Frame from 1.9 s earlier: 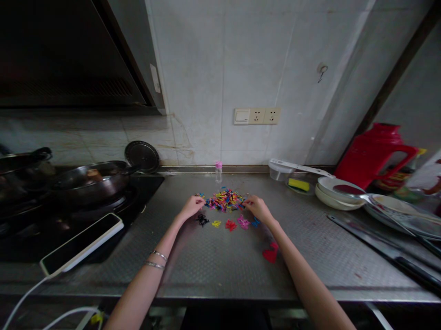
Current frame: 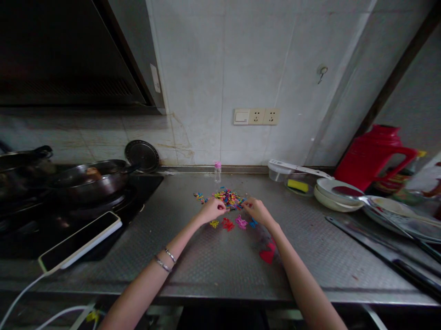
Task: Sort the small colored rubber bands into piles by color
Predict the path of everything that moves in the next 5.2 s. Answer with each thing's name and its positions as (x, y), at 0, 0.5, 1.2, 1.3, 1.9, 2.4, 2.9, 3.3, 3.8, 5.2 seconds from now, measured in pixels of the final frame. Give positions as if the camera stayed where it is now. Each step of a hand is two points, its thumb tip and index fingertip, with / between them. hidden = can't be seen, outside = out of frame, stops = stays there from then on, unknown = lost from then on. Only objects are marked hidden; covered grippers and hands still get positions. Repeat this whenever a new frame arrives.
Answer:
blue rubber band: hidden hidden (240, 206) (240, 205) (251, 214) hidden hidden hidden hidden hidden
left hand: (226, 210)/(226, 213) (233, 214)/(232, 214) (213, 202)/(214, 205) (213, 202)/(213, 205) (208, 200)/(208, 203) (204, 200)/(206, 202) (204, 200)/(205, 201) (204, 200)/(206, 201) (204, 200)/(205, 202) (197, 193)/(200, 193)
right hand: (243, 205)/(242, 207) (245, 207)/(243, 207) (241, 206)/(241, 208) (241, 206)/(240, 208) (254, 215)/(251, 216) (249, 202)/(246, 200) (247, 204)/(243, 198) (246, 205)/(242, 200) (250, 202)/(246, 197) (255, 213)/(254, 214)

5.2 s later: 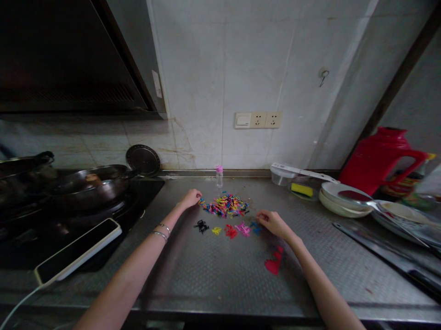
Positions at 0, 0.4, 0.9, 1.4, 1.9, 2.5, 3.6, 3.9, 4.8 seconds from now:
blue rubber band: hidden (201, 199) (200, 198) (201, 196) (251, 219) hidden hidden hidden hidden
left hand: (199, 198)/(202, 198) (199, 199)/(202, 199) (200, 197)/(201, 199) (200, 197)/(201, 199) (249, 218)/(250, 218) (224, 202)/(225, 204) (203, 202)/(204, 205) stops
right hand: (259, 219)/(257, 220) (260, 220)/(258, 221) (260, 220)/(258, 222) (260, 220)/(258, 221) (263, 217)/(260, 218) (265, 217)/(260, 217) (253, 205)/(245, 198) (252, 203)/(245, 199) (253, 200)/(246, 194)

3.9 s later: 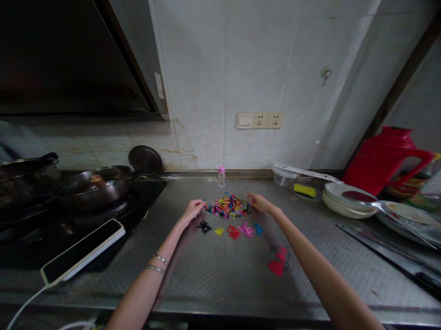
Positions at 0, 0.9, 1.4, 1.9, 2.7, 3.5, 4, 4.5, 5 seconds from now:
blue rubber band: (248, 198) (248, 192) (255, 217) hidden hidden hidden hidden hidden hidden
pink rubber band: hidden hidden hidden hidden (208, 212) (236, 216) (253, 224) hidden hidden
left hand: (205, 203)/(206, 206) (205, 203)/(206, 205) (205, 203)/(205, 206) (208, 213)/(209, 213) (208, 212)/(209, 214) (235, 216)/(237, 219) (252, 224)/(254, 222) (205, 205)/(209, 204) (201, 205)/(204, 204)
right hand: (254, 204)/(247, 199) (256, 201)/(249, 194) (260, 223)/(253, 218) (261, 218)/(257, 216) (262, 219)/(256, 217) (263, 217)/(257, 216) (264, 216)/(258, 215) (261, 209)/(254, 208) (255, 204)/(248, 202)

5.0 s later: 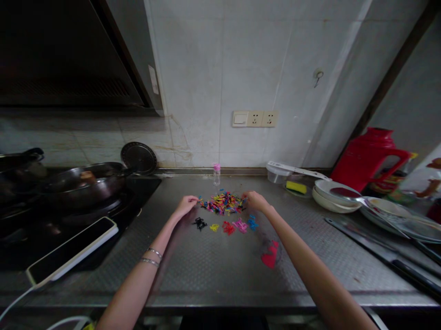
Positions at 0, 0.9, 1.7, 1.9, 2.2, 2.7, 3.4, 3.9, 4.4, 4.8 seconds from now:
blue rubber band: (243, 196) (247, 198) (249, 213) hidden hidden hidden hidden hidden hidden hidden
pink rubber band: hidden hidden hidden hidden (208, 207) (205, 201) (238, 220) hidden hidden hidden
left hand: (196, 202)/(200, 201) (194, 202)/(198, 201) (204, 206)/(205, 206) (209, 209)/(209, 209) (209, 207)/(210, 208) (205, 201)/(205, 202) (237, 222)/(239, 222) (213, 208)/(216, 207) (200, 204)/(203, 204) (198, 204)/(200, 203)
right hand: (250, 200)/(243, 199) (254, 204)/(247, 200) (253, 214)/(249, 212) (252, 214)/(248, 213) (252, 215)/(248, 213) (252, 215)/(249, 214) (254, 215)/(250, 213) (254, 212)/(249, 209) (247, 207)/(240, 205) (240, 204)/(233, 200)

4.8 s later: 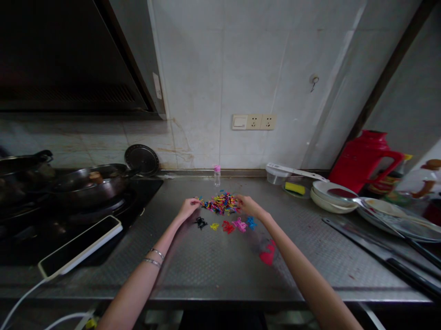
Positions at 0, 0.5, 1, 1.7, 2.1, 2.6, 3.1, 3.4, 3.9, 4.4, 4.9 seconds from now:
black rubber band: (236, 197) (204, 213) hidden hidden hidden hidden hidden hidden hidden hidden hidden
black rubber band: hidden hidden hidden (203, 207) (203, 205) (203, 204) (200, 218) hidden hidden hidden hidden
red rubber band: hidden hidden hidden hidden hidden hidden hidden hidden (237, 207) (240, 202) (232, 216)
left hand: (199, 204)/(201, 203) (198, 204)/(201, 203) (199, 205)/(200, 204) (202, 208)/(204, 207) (202, 206)/(204, 207) (201, 206)/(203, 209) (199, 219)/(200, 220) (198, 218)/(200, 218) (196, 217)/(200, 219) (196, 218)/(199, 219) (197, 213)/(201, 214)
right hand: (240, 204)/(233, 200) (205, 221)/(199, 214) (239, 212)/(234, 209) (251, 212)/(246, 210) (252, 213)/(247, 210) (254, 212)/(248, 210) (255, 213)/(249, 210) (251, 213)/(245, 210) (242, 211)/(235, 207) (242, 208)/(235, 204) (236, 222)/(229, 216)

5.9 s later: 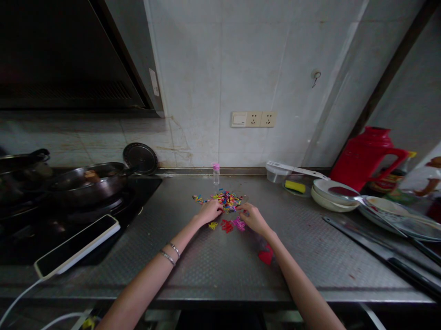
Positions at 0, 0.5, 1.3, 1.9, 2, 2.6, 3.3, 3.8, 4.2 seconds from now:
black rubber band: hidden hidden hidden (230, 207) (230, 207) (206, 211) hidden hidden hidden
red rubber band: hidden hidden hidden hidden hidden hidden (206, 204) (225, 211) (228, 213)
left hand: (223, 212)/(224, 212) (224, 210)/(224, 211) (210, 206)/(211, 208) (202, 204)/(203, 206) (202, 204)/(203, 205) (200, 203)/(201, 204) (206, 205)/(207, 207) (225, 212)/(227, 214) (227, 213)/(227, 214)
right hand: (241, 213)/(235, 210) (243, 213)/(236, 210) (238, 210)/(231, 209) (236, 210)/(229, 209) (235, 211)/(228, 208) (211, 217)/(202, 213) (237, 207)/(231, 205) (252, 210)/(246, 207) (253, 211)/(248, 208)

